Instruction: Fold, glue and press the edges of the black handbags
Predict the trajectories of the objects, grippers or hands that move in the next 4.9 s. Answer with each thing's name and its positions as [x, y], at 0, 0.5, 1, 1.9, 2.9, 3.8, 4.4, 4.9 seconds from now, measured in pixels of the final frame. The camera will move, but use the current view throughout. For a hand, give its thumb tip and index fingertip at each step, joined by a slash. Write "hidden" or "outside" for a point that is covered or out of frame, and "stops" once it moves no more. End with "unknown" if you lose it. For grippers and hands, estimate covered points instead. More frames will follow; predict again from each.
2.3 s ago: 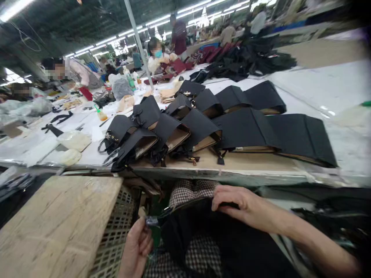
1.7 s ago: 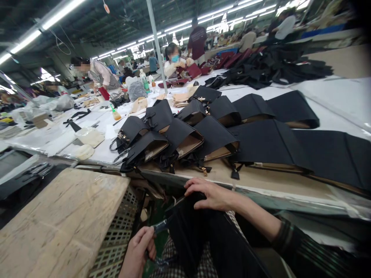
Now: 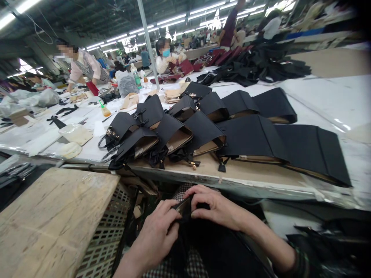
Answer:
black handbag: [209, 246] [210, 248] [206, 245] [207, 235] [208, 238] [217, 248] [214, 271] [202, 257]
left hand: [173, 226]/[184, 223] [176, 225]/[187, 218] [174, 222]/[174, 207] [173, 209]/[169, 219] [186, 209]/[185, 208] [185, 213]/[184, 213] [180, 253]/[185, 255] [173, 242]/[178, 244]
right hand: [191, 216]/[196, 217] [188, 222]/[180, 215] [185, 216]/[185, 214] [193, 198]/[196, 201] [193, 202]/[197, 204] [228, 230]/[214, 215] [220, 234]/[210, 210] [201, 219]/[202, 216]

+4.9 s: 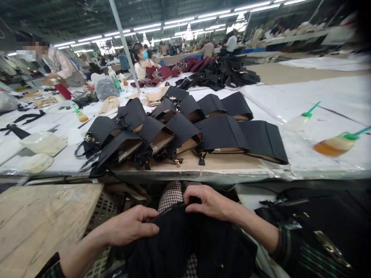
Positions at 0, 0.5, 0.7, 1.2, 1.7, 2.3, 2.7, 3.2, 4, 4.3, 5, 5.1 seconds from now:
black handbag: [188, 241] [187, 240] [187, 240] [184, 239] [187, 241] [188, 242] [188, 250] [185, 256] [189, 254] [195, 248] [195, 243] [194, 243]
left hand: [161, 234]/[167, 235] [160, 230]/[165, 233] [160, 231]/[165, 234] [165, 221]/[165, 215] [171, 212]/[165, 221] [180, 210]/[174, 216] [184, 215]/[182, 212] [179, 235]/[184, 220] [191, 216]/[188, 225] [194, 217]/[188, 225] [196, 218]/[199, 211] [197, 216]/[196, 209]
right hand: [186, 209]/[187, 207] [185, 207]/[189, 208] [186, 205]/[189, 207] [185, 204]/[185, 205] [187, 206]/[189, 208] [188, 208]/[185, 202] [183, 209]/[184, 214] [228, 273]/[218, 228] [241, 262]/[219, 239] [242, 249]/[220, 229] [230, 230]/[224, 222] [230, 231]/[224, 222]

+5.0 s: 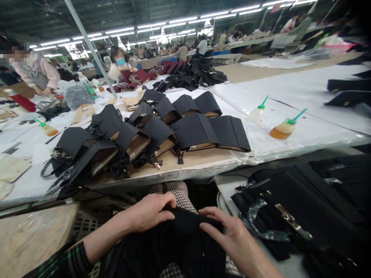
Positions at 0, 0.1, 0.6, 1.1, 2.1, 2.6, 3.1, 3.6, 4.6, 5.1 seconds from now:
black handbag: [171, 244] [171, 244] [171, 247] [173, 248] [168, 258] [165, 257] [168, 254] [169, 259] [170, 255] [173, 252]
left hand: [173, 218]/[175, 210] [173, 216]/[172, 209] [171, 225]/[163, 223] [169, 227]/[173, 217] [167, 244]/[169, 235] [165, 243]/[167, 234] [167, 239]/[168, 233] [169, 233]/[171, 233] [171, 228]/[168, 230] [171, 225]/[167, 227]
right hand: [202, 223]/[198, 216] [203, 223]/[198, 215] [204, 224]/[198, 213] [204, 224]/[204, 220] [186, 223]/[186, 227] [169, 211]/[170, 212] [170, 207]/[170, 209] [192, 236]/[182, 234] [201, 218]/[199, 224] [202, 217]/[206, 223]

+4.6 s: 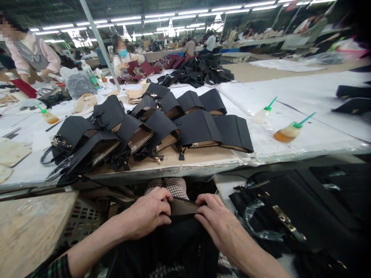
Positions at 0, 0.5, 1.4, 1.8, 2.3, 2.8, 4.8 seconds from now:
black handbag: [168, 247] [171, 244] [174, 235] [175, 234] [175, 235] [175, 237] [176, 240]
left hand: [170, 222]/[167, 223] [170, 218]/[167, 220] [172, 205]/[165, 209] [173, 202]/[165, 205] [171, 203]/[164, 204] [170, 203]/[164, 206] [168, 207]/[163, 211]
right hand: [200, 213]/[198, 219] [202, 213]/[205, 219] [202, 213]/[197, 216] [204, 212]/[197, 211] [203, 213]/[196, 212] [200, 216]/[201, 227] [175, 210]/[185, 214]

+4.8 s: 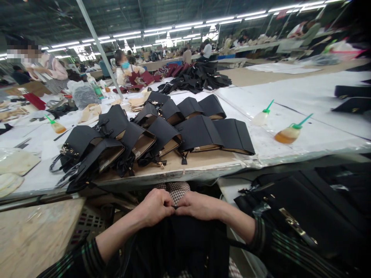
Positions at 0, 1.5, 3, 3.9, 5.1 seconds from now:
black handbag: [183, 243] [175, 240] [173, 246] stops
left hand: [173, 211]/[169, 215] [164, 213]/[161, 218] [160, 223]/[162, 223] [166, 213]/[161, 221] [159, 217]/[153, 228]
right hand: [180, 214]/[190, 217] [178, 211]/[182, 223] [179, 219]/[168, 220] [170, 217]/[173, 219] [165, 216]/[166, 221]

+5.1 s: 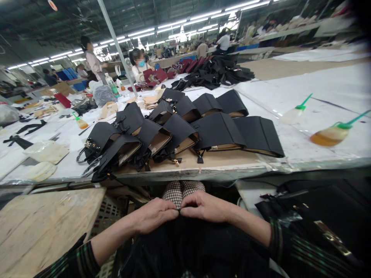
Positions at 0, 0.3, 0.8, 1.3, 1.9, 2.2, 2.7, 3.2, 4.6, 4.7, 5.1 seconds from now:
black handbag: [191, 246] [191, 241] [192, 234] [194, 239] [198, 244] [197, 244] [186, 236] [183, 218] [199, 244] stops
left hand: [177, 214]/[171, 224] [175, 217]/[175, 215] [185, 215]/[183, 208] [183, 210]/[181, 207] [179, 211]/[181, 211] [178, 213]/[180, 214] [180, 212]/[181, 210] [180, 221]/[178, 218] [186, 210]/[182, 212] stops
right hand: [184, 214]/[184, 219] [182, 210]/[182, 216] [193, 207]/[191, 209] [194, 213]/[195, 217] [195, 213]/[193, 217] [193, 212]/[190, 216] [191, 211]/[189, 217] [185, 212]/[184, 220] [197, 214]/[193, 217] stops

